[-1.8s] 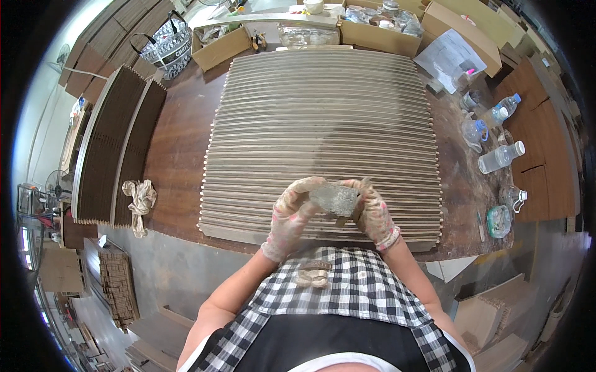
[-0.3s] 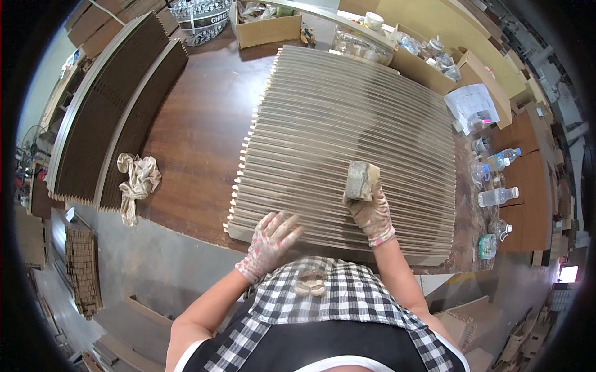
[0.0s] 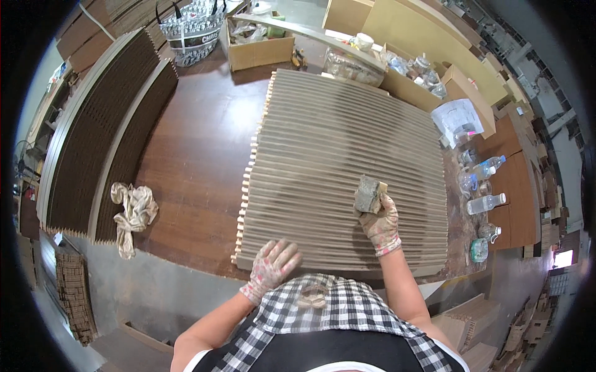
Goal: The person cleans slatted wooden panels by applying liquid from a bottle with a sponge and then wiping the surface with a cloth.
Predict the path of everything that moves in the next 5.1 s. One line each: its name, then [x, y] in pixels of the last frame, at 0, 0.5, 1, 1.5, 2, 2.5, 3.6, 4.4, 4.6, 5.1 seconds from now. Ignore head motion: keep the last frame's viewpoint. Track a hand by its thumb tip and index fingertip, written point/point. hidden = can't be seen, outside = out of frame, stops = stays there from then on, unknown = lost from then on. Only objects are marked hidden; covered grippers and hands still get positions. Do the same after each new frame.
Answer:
worn yellow and gray sponge: [370, 195] [344, 92] [287, 70] [297, 66] [329, 71] [366, 81] [425, 110] [333, 89] [334, 91] [312, 82]
left hand: [293, 267]/[301, 255] [267, 274]/[247, 240] [254, 269]/[246, 257] unknown
right hand: [385, 193]/[372, 185] [343, 94]/[348, 82] [286, 74]/[289, 63] [294, 71]/[298, 61] [324, 73]/[330, 67] [361, 81]/[367, 78] [421, 109]/[427, 107] [331, 96]/[335, 86] [336, 100]/[338, 91] [311, 90]/[315, 78]

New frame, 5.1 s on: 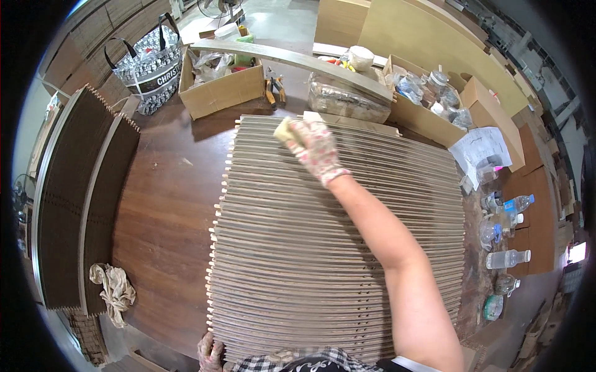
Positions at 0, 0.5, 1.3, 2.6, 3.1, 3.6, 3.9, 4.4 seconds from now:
worn yellow and gray sponge: [288, 130] [298, 128] [322, 118] [307, 126] [249, 127] [239, 170] [330, 142] [338, 159]
right hand: [287, 142]/[292, 125] [296, 137]/[303, 121] [316, 121]/[323, 110] [306, 134]/[311, 121] [250, 137]/[250, 121] [244, 183]/[239, 165] [327, 146]/[334, 134] [335, 166]/[343, 151]

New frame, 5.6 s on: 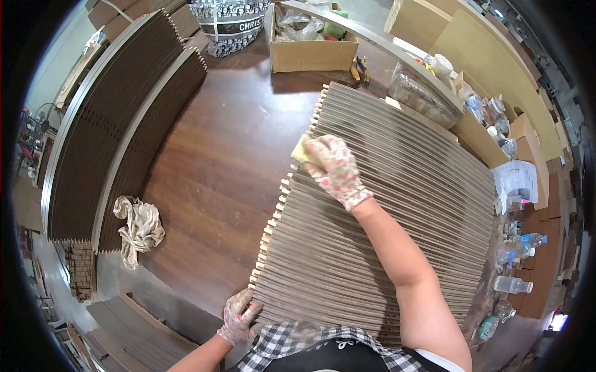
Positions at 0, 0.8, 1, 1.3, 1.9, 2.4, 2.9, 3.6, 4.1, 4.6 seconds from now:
worn yellow and gray sponge: [305, 150] [301, 143] [360, 126] [301, 167] [387, 191] [382, 192] [375, 160] [303, 200] [418, 207] [434, 203]
left hand: [266, 326]/[260, 302] [268, 327]/[264, 310] [267, 327]/[263, 308] [267, 324]/[259, 302] [260, 320]/[252, 296] [258, 319]/[249, 295] [257, 319]/[246, 294] [263, 321]/[254, 297] [269, 322]/[259, 300] [270, 324]/[261, 301]
right hand: [306, 166]/[307, 143] [304, 151]/[303, 134] [358, 129]/[364, 115] [304, 185]/[304, 162] [385, 202]/[392, 189] [380, 202]/[387, 192] [369, 174]/[379, 156] [303, 218]/[308, 197] [416, 215]/[428, 203] [420, 205]/[431, 195]

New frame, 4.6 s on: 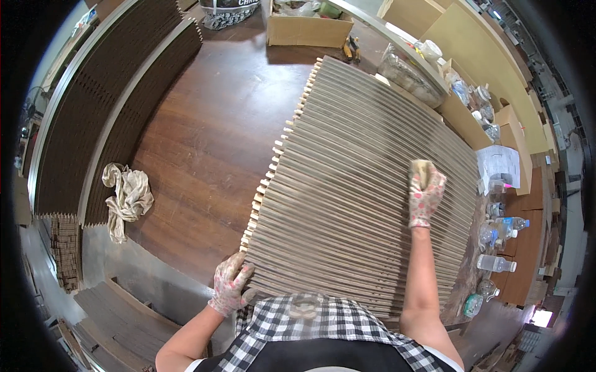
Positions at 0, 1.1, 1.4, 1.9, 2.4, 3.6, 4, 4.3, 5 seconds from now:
worn yellow and gray sponge: [421, 172] [312, 117] [280, 141] [278, 164] [282, 163] [405, 194] [353, 204] [444, 214] [341, 181]
right hand: [408, 173]/[419, 164] [309, 133]/[308, 110] [286, 155]/[276, 135] [282, 180]/[278, 156] [284, 176]/[284, 153] [400, 202]/[410, 190] [350, 215]/[360, 203] [438, 217]/[453, 209] [337, 194]/[347, 176]

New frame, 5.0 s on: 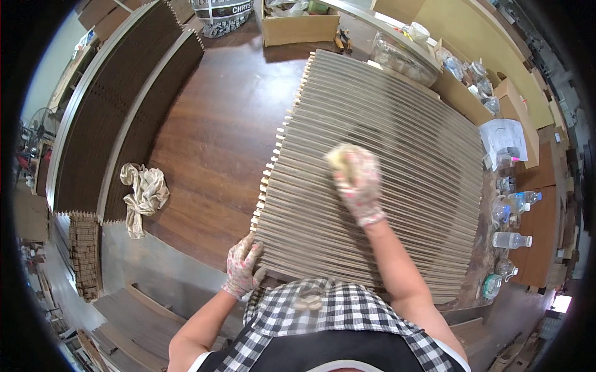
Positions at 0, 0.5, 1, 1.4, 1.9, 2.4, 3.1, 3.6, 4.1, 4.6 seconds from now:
worn yellow and gray sponge: [340, 160] [411, 139] [407, 148] [274, 172] [299, 147] [354, 163] [370, 177] [379, 187] [384, 200] [420, 209]
left hand: [268, 269]/[260, 244] [270, 271]/[262, 247] [270, 272]/[263, 249] [270, 269]/[263, 244] [274, 270]/[267, 244] [271, 266]/[254, 239] [260, 259]/[249, 236] [256, 257]/[245, 232] stops
right hand: [338, 173]/[345, 154] [406, 142]/[412, 131] [404, 151]/[411, 139] [276, 187]/[273, 167] [302, 156]/[302, 137] [352, 172]/[356, 154] [366, 185]/[373, 168] [376, 198]/[384, 182] [382, 210]/[391, 195] [416, 214]/[426, 200]

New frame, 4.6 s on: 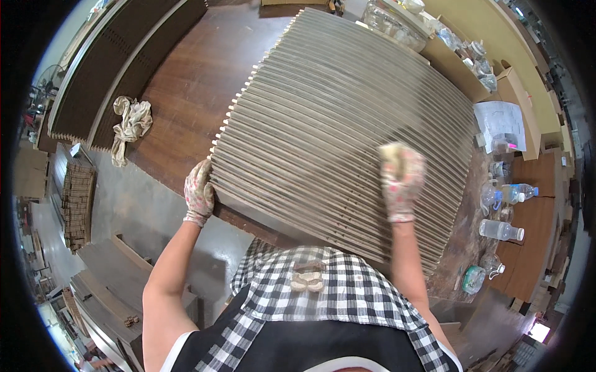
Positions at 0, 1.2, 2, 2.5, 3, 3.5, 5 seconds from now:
worn yellow and gray sponge: [392, 157] [312, 197] [320, 140] [290, 117] [240, 115] [237, 107] [302, 143]
left hand: [212, 183]/[208, 162] [215, 180]/[211, 159] [217, 183]/[214, 163] [219, 185]/[216, 165] [220, 187]/[215, 167] [220, 190]/[218, 169] [225, 191]/[212, 157]
right hand: [387, 162]/[399, 148] [311, 208]/[314, 194] [318, 149]/[325, 131] [291, 131]/[293, 109] [246, 129]/[236, 110] [245, 117]/[227, 100] [303, 146]/[305, 133]

